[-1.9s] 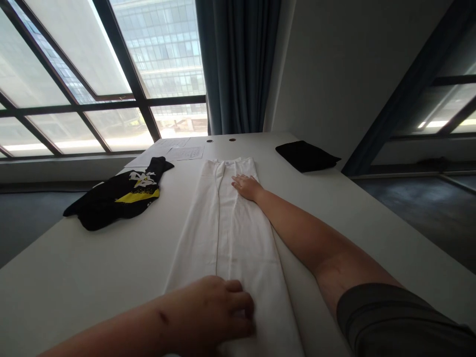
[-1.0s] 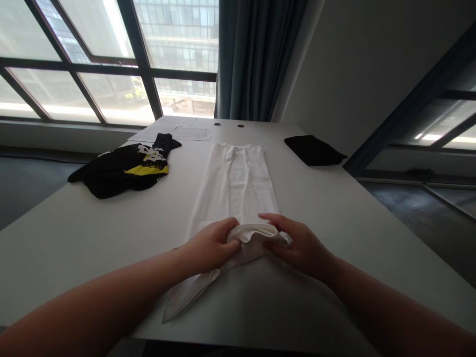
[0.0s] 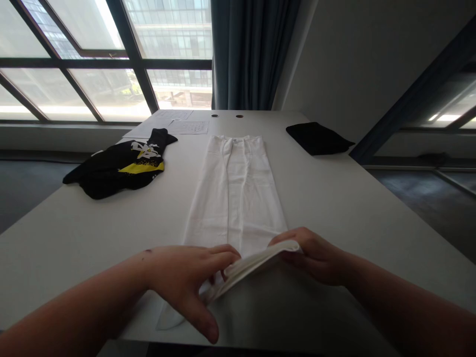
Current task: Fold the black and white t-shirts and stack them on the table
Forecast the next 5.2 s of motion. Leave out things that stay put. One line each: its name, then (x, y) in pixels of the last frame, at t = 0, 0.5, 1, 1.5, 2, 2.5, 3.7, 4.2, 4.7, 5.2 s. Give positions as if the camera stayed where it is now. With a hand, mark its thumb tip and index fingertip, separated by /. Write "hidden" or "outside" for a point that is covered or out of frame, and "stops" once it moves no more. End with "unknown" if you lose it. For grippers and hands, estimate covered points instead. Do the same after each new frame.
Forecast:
white t-shirt: (237, 203) (237, 200) (240, 205) (245, 221) (244, 199) (243, 199) (240, 207) (241, 202) stops
left hand: (212, 344)/(244, 271) (182, 294)/(201, 257) (190, 272)/(201, 266) (175, 312)/(181, 298) (209, 203)/(204, 186) (206, 211)/(207, 199) (204, 200)/(205, 198) (217, 214)/(218, 200) (212, 214)/(208, 197) (205, 208)/(201, 202)
right hand: (279, 254)/(278, 271) (289, 221)/(281, 239) (312, 285)/(302, 291) (350, 326)/(326, 341) (282, 205)/(280, 197) (284, 212)/(277, 202) (228, 200)/(233, 199) (230, 201)/(233, 201) (227, 207)/(220, 193) (268, 193)/(265, 189)

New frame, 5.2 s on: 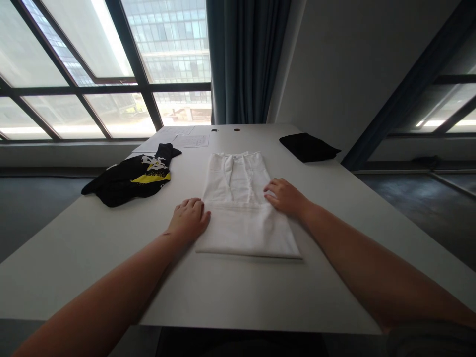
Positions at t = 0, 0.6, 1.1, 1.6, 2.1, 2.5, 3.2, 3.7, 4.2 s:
white t-shirt: (239, 203) (241, 202) (240, 202) (240, 203) (240, 203) (240, 204) (238, 226) (234, 230) (236, 234)
left hand: (209, 212)/(205, 207) (204, 207)/(201, 211) (224, 226)/(220, 209) (226, 237)/(232, 223) (200, 236)/(219, 235) (201, 240)/(205, 245) (214, 257)/(196, 263) (208, 182)/(209, 179) (209, 166)/(210, 160)
right hand: (264, 196)/(262, 193) (278, 206)/(281, 207) (252, 223)/(248, 206) (255, 232)/(251, 225) (287, 252)/(274, 252) (291, 257)/(282, 255) (282, 299)/(284, 290) (255, 187)/(253, 182) (256, 163)/(254, 162)

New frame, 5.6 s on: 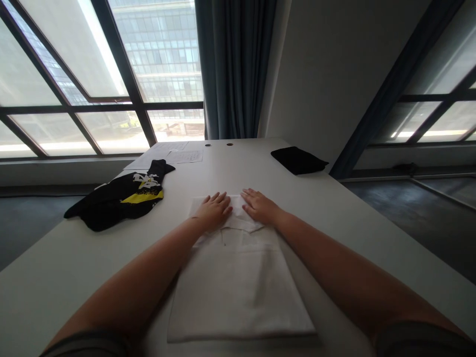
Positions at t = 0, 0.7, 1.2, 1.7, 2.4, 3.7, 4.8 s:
white t-shirt: (234, 260) (239, 265) (230, 260) (238, 310) (241, 238) (236, 234) (229, 256)
left hand: (229, 209)/(229, 200) (217, 246)/(223, 229) (174, 320)/(203, 311) (176, 325)/(193, 325) (199, 204)/(201, 201) (205, 217)/(199, 203) (219, 232)/(222, 221)
right hand: (246, 205)/(242, 195) (259, 227)/(256, 219) (306, 322)/(284, 317) (314, 314)/(296, 317) (273, 201)/(267, 199) (261, 215)/(260, 204) (257, 243)/(244, 223)

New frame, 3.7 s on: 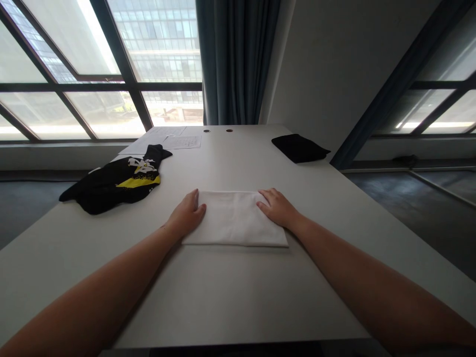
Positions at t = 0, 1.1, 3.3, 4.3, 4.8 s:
white t-shirt: (233, 218) (224, 238) (301, 140) stops
left hand: (203, 203)/(197, 190) (216, 218)/(219, 208) (211, 207)/(215, 199) (208, 189)/(209, 180) (211, 208)/(209, 194)
right hand: (258, 202)/(258, 192) (253, 228)/(241, 210) (302, 155)/(311, 151) (242, 201)/(244, 188) (243, 203)/(242, 189)

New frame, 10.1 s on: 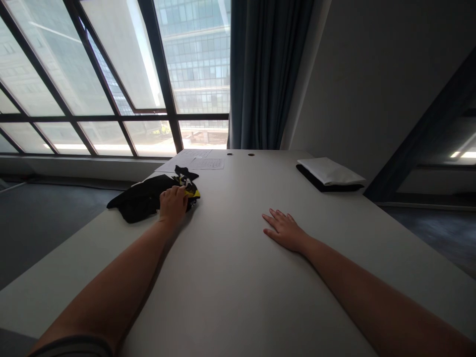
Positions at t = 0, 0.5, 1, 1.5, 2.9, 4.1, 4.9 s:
black t-shirt with yellow and white print: (182, 191) (241, 227) (232, 219) (233, 211) (244, 259) (234, 277) (238, 285)
left hand: (186, 196)/(185, 188) (239, 248)/(250, 246) (212, 219)/(210, 208) (189, 203)/(189, 196) (203, 225)/(199, 225) (216, 229)/(222, 222) (217, 229)/(218, 217)
right hand: (264, 229)/(263, 215) (271, 219)/(260, 209) (259, 239)/(246, 228) (266, 226)/(263, 218) (271, 237)/(266, 231) (245, 260)/(233, 247) (276, 214)/(271, 209)

